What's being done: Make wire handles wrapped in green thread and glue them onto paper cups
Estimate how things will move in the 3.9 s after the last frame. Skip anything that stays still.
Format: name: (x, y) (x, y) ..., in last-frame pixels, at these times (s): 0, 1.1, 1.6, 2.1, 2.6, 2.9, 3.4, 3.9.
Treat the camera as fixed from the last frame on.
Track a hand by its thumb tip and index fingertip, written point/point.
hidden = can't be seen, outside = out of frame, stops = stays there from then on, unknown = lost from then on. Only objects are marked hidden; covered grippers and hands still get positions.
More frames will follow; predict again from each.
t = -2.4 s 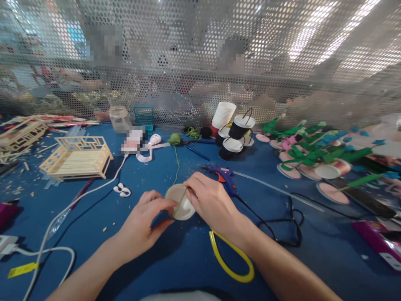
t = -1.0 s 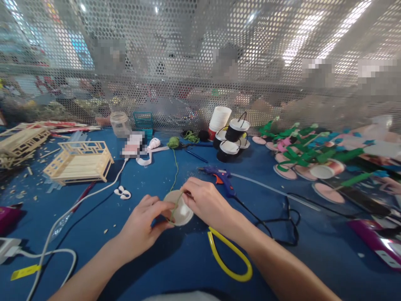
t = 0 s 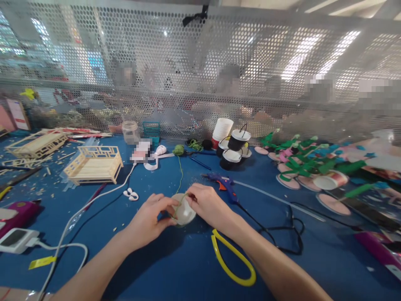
green thread-wrapped paper cup with handle: (183, 209) (183, 209) (182, 203) (176, 205) (171, 199) (174, 203) (172, 207) (164, 196)
left hand: (175, 219)/(178, 207) (176, 220)/(179, 207) (181, 219)/(174, 182) (182, 219)/(174, 186) (181, 214)/(171, 182) (181, 220)/(172, 187) (164, 211)/(179, 190) (159, 197)/(172, 182)
right hand: (190, 196)/(187, 203) (189, 196)/(187, 201) (192, 192)/(188, 195) (186, 193)/(183, 190) (190, 186)/(186, 185) (197, 182)/(196, 189) (202, 190)/(201, 190) (172, 231)/(176, 217)

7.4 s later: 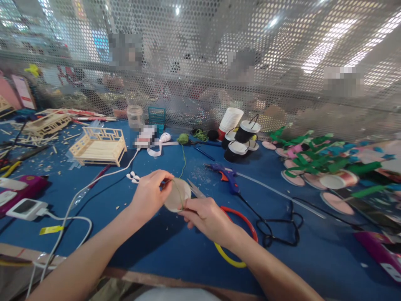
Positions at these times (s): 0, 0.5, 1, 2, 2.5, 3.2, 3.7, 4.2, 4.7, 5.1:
green thread-wrapped paper cup with handle: (177, 196) (177, 197) (181, 191) (182, 194) (170, 179) (171, 198) (169, 195) (171, 198) (171, 195) (171, 191)
left hand: (169, 181)/(174, 181) (169, 182)/(174, 182) (176, 218)/(181, 168) (180, 198)/(183, 175) (179, 191)/(168, 166) (172, 189)/(182, 185) (175, 189)/(176, 178) (174, 190)/(179, 183) (184, 199)/(178, 180) (182, 200)/(173, 176)
right hand: (182, 210)/(185, 221) (182, 212)/(187, 223) (186, 207)/(183, 209) (190, 193)/(196, 201) (195, 186)/(198, 188) (185, 187)/(195, 195) (190, 197)/(195, 203) (195, 185)/(193, 183) (178, 191)/(181, 183) (192, 178)/(192, 187)

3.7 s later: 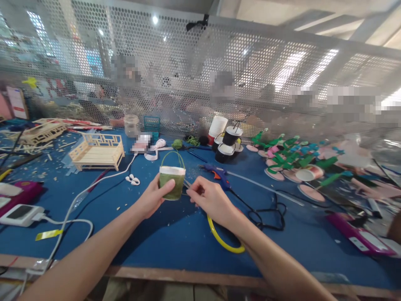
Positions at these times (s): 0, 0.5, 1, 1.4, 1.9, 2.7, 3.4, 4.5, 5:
green thread-wrapped paper cup with handle: (172, 183) (173, 185) (173, 184) (173, 183) (176, 184) (178, 185) (205, 137) (237, 156) (239, 159)
left hand: (176, 180)/(176, 174) (175, 180)/(178, 177) (184, 189)/(177, 176) (182, 191)/(172, 173) (186, 199)/(177, 172) (189, 201)/(181, 175) (183, 176)/(180, 185) (178, 149)/(178, 149) (171, 174)/(173, 169)
right hand: (189, 190)/(193, 194) (194, 174)/(191, 174) (179, 181)/(181, 175) (191, 168)/(190, 177) (187, 180)/(185, 174) (188, 192)/(187, 173) (206, 136)/(215, 125) (236, 156)/(244, 149) (216, 160)/(210, 162)

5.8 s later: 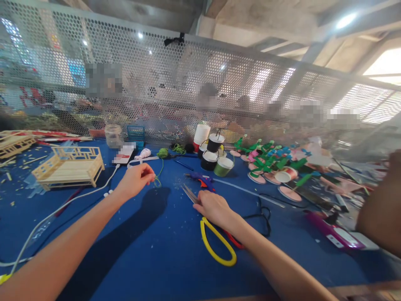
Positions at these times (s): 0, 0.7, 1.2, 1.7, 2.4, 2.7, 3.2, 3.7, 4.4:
red and yellow scissors: (212, 228) (214, 227) (215, 228) (236, 234) (252, 237) (256, 233) (253, 235) (256, 229) (275, 221)
green thread strand: (159, 176) (174, 162) (172, 178) stops
white earbud: (116, 198) (116, 198) (116, 198) (116, 198) (116, 198) (116, 198) (122, 197) (127, 193) (127, 193)
left hand: (154, 175)/(153, 178) (157, 168)/(158, 164) (182, 235)/(170, 200) (139, 256)/(130, 214) (135, 260)/(118, 224) (220, 298)/(206, 236) (143, 242)/(127, 216) outside/(219, 257) (244, 267)/(234, 227)
right hand: (196, 203)/(199, 200) (186, 162)/(183, 161) (204, 214)/(204, 209) (227, 215)/(219, 207) (240, 216)/(231, 207) (245, 212)/(237, 204) (243, 214)/(234, 206) (247, 212)/(239, 203) (263, 200)/(256, 193)

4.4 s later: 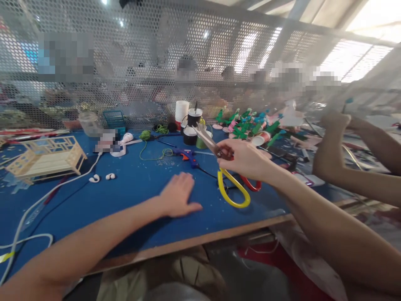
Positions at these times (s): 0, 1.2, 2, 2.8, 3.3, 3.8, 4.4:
red and yellow scissors: (230, 173) (226, 169) (214, 168) (171, 182) (186, 184) stops
red and white paper cup: (182, 110) (182, 110) (182, 110) (174, 109) (175, 111) (176, 112) (150, 149)
left hand: (209, 213)/(205, 187) (198, 205)/(193, 187) (214, 253)/(220, 241) (172, 200)/(173, 180) (187, 203)/(181, 188) (187, 201)/(182, 187) (150, 152)/(149, 140)
right hand: (221, 159)/(217, 155) (218, 158)/(212, 154) (206, 158)/(203, 154) (171, 105)/(173, 103) unknown

